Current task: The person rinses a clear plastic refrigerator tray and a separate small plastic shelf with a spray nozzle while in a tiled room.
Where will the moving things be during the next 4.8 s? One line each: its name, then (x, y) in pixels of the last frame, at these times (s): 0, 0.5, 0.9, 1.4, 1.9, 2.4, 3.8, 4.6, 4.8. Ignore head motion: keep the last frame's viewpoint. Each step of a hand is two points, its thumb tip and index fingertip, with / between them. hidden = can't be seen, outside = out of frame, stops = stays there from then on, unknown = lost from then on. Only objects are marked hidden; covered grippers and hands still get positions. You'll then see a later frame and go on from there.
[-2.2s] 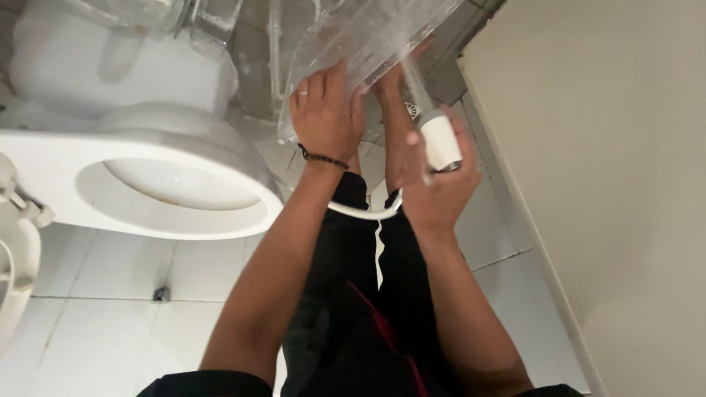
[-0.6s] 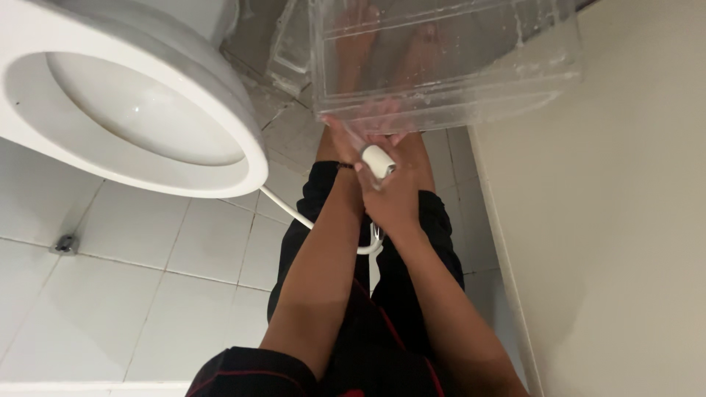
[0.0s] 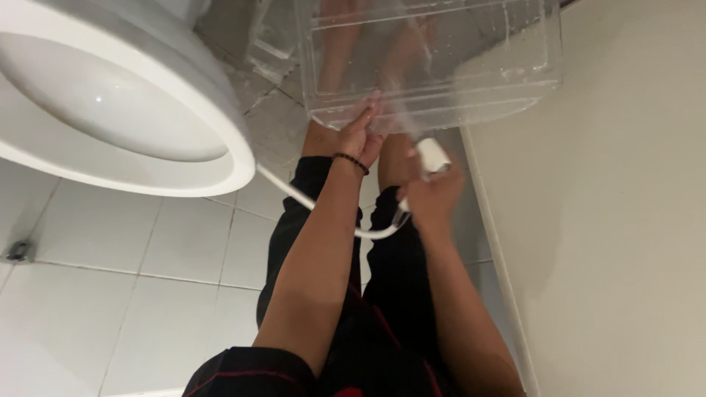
white handheld spray nozzle: (431, 157) (459, 157) (509, 163) (522, 165) (522, 157) (470, 123) (408, 174) (423, 207) (419, 218)
large clear plastic refrigerator tray: (430, 61) (419, 64) (406, 64) (402, 63) (395, 63) (403, 66) (411, 62) outside outside
left hand: (372, 107)/(374, 93) (379, 115)/(369, 100) (364, 115)/(361, 106) (352, 111)/(354, 107) (346, 112)/(347, 113) (347, 115)/(355, 116) (402, 137)/(400, 130) (391, 89)/(382, 62) (399, 87)/(414, 62)
right hand: (411, 149)/(414, 152) (441, 148)/(447, 145) (498, 144)/(497, 149) (512, 144)/(514, 146) (511, 138)/(521, 138) (449, 114)/(461, 102) (381, 167)/(401, 136) (395, 195)/(428, 161) (392, 203)/(423, 170)

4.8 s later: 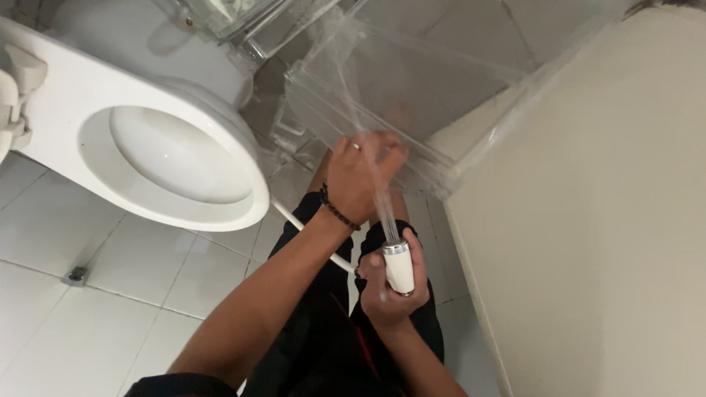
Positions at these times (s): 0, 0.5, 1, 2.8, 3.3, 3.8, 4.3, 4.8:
white handheld spray nozzle: (398, 268) (398, 253) (372, 248) (445, 141) (444, 141) (417, 156) (435, 166) (390, 152)
large clear plastic refrigerator tray: (436, 88) (395, 80) (394, 89) hidden hidden hidden hidden hidden
small clear slotted plastic shelf: (292, 116) (292, 116) (292, 116) (292, 116) (292, 116) (292, 116) (292, 116) (333, 81)
left hand: (390, 164)/(400, 147) (366, 158)/(373, 158) (328, 148)/(331, 150) unknown
right hand: (377, 254)/(404, 229) (375, 243)/(395, 219) (347, 244)/(373, 212) (431, 129)/(456, 106) (429, 129)/(458, 104) (406, 142)/(427, 121) (418, 170)/(419, 131) (369, 150)/(373, 131)

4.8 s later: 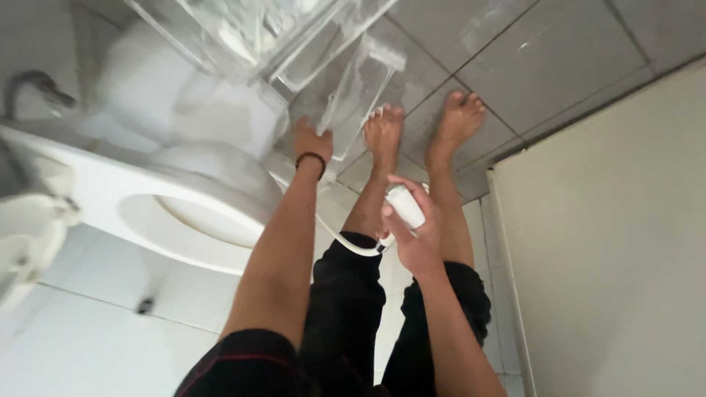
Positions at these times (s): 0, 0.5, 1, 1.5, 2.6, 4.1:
white handheld spray nozzle: (405, 206) (392, 195) (423, 243) (452, 289) (378, 270) (461, 238)
small clear slotted plastic shelf: (359, 94) (362, 88) (409, 120) (440, 135) (385, 132) (361, 162)
left hand: (328, 126)/(313, 113) (324, 125)/(323, 118) (369, 160)/(367, 125) (415, 173)/(413, 135) (376, 142)/(387, 147) (336, 190)/(355, 192)
right hand: (380, 209)/(385, 183) (373, 192)/(382, 179) (403, 234)/(417, 215) (428, 275)/(447, 254) (353, 260)/(381, 233) (436, 232)/(455, 212)

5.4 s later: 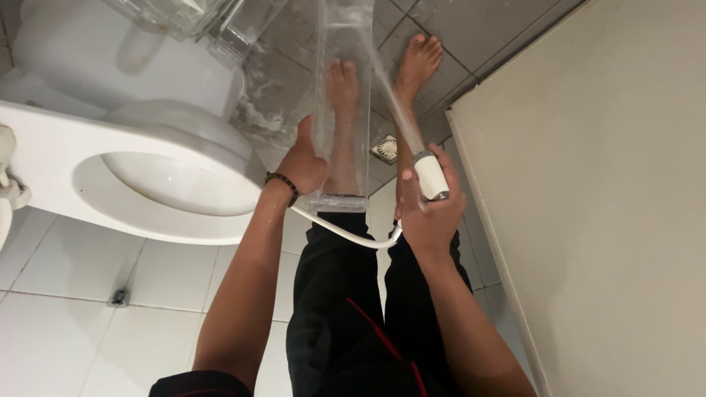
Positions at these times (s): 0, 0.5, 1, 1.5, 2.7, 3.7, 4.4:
white handheld spray nozzle: (430, 176) (449, 169) (428, 160) (441, 143) (455, 133) (444, 216) (403, 190)
small clear slotted plastic shelf: (342, 110) (347, 106) (386, 76) (369, 41) hidden (376, 57) (386, 56)
left hand: (321, 164)/(308, 113) (310, 162)/(315, 123) (346, 126)/(346, 96) (322, 87)/(328, 68) unknown
right hand: (405, 168)/(426, 147) (421, 161)/(441, 140) (402, 155)/(414, 136) (420, 134)/(431, 118) (436, 121)/(441, 112) (416, 212)/(438, 178) (369, 190)/(394, 148)

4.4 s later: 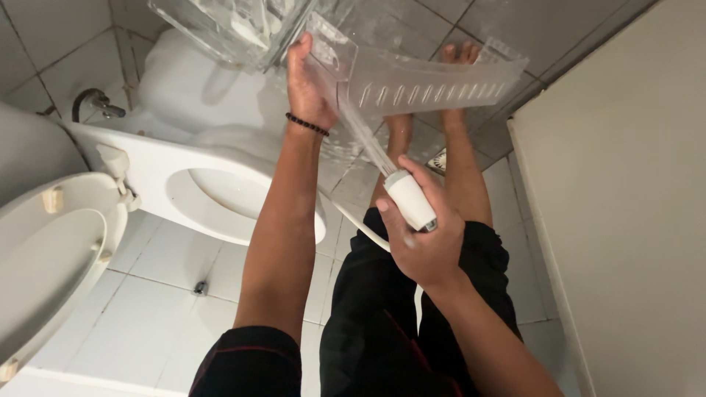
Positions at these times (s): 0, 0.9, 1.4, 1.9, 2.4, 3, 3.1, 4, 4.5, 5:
white handheld spray nozzle: (410, 201) (418, 205) (439, 200) (445, 188) (466, 193) (399, 218) (389, 214) (503, 192) (461, 210) hidden
small clear slotted plastic shelf: (414, 79) (371, 96) (373, 86) (363, 92) (364, 96) (381, 105) (383, 109) (320, 126) (379, 121) (419, 120)
left hand: (303, 40)/(322, 25) (345, 97)/(339, 124) (407, 148)/(385, 120) (422, 146)/(404, 124) (422, 145)/(404, 127) (292, 83)/(307, 106) (290, 76)/(307, 94) (181, 83)/(199, 100) (308, 104)/(318, 108) (522, 206)/(512, 179)
right hand: (379, 201)/(403, 163) (387, 201)/(412, 165) (403, 196)/(428, 165) (420, 178)/(442, 153) (443, 186)/(456, 167) (373, 220)/(390, 184) (363, 215)/(381, 179) (481, 179)/(497, 166) (439, 202)/(453, 182) (437, 180)/(434, 181)

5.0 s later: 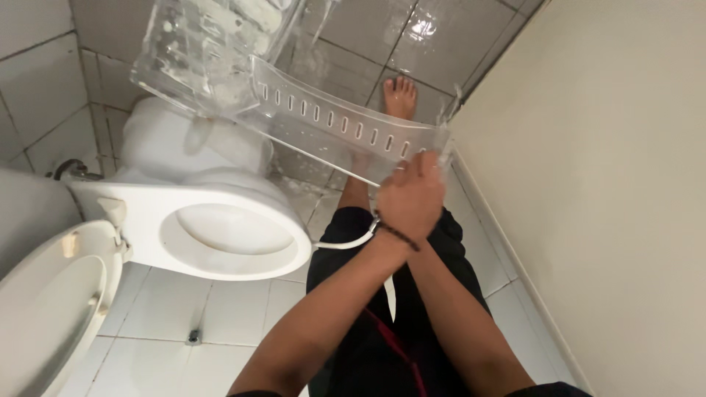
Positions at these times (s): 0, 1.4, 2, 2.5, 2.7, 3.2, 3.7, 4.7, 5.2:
white handheld spray nozzle: hidden (342, 182) (343, 160) (342, 162) (341, 163) (317, 132) (314, 140) (405, 170) (411, 166)
small clear slotted plastic shelf: (342, 127) outside hidden hidden hidden hidden hidden hidden hidden
small clear slotted plastic shelf: hidden hidden hidden hidden hidden hidden (229, 100) (369, 76) (349, 78)
left hand: (439, 177)/(424, 157) (674, 23)/outside unknown
right hand: (385, 182)/(384, 184) (326, 172)/(331, 163) (333, 165)/(338, 148) (307, 190)/(306, 180) (323, 168)/(322, 155) (294, 138)/(304, 112) (288, 156)/(301, 124) (378, 170)/(396, 146) (381, 165)/(398, 137)

